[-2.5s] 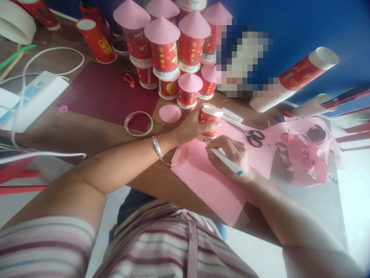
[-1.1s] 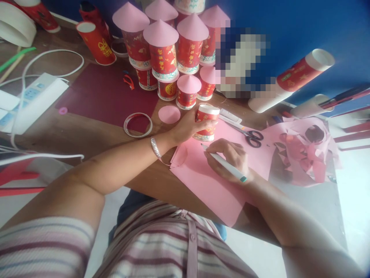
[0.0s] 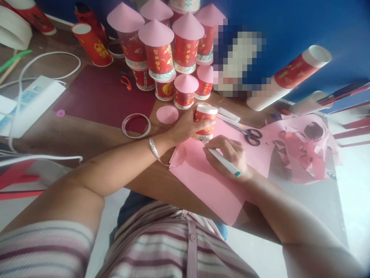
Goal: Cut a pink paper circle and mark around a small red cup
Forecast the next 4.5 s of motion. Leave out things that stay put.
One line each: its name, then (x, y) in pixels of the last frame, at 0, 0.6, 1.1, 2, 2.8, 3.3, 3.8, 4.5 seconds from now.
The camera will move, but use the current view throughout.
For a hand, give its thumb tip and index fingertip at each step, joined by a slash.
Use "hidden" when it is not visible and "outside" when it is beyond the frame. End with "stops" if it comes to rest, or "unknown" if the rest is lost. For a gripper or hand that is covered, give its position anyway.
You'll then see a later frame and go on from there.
white marker with green end: (223, 161) (226, 159) (231, 155) (241, 147) (219, 171) (228, 164) (232, 157) (232, 157)
left hand: (216, 123)/(210, 109) (215, 121)/(209, 109) (216, 122)/(209, 110) (213, 118)/(209, 108) (207, 116)/(208, 103) (213, 116)/(209, 115) stops
right hand: (208, 146)/(207, 150) (210, 145)/(209, 150) (211, 144)/(212, 147) (215, 140)/(221, 144) (204, 153)/(203, 160) (208, 147)/(209, 151) (210, 144)/(211, 147) (212, 143)/(211, 147)

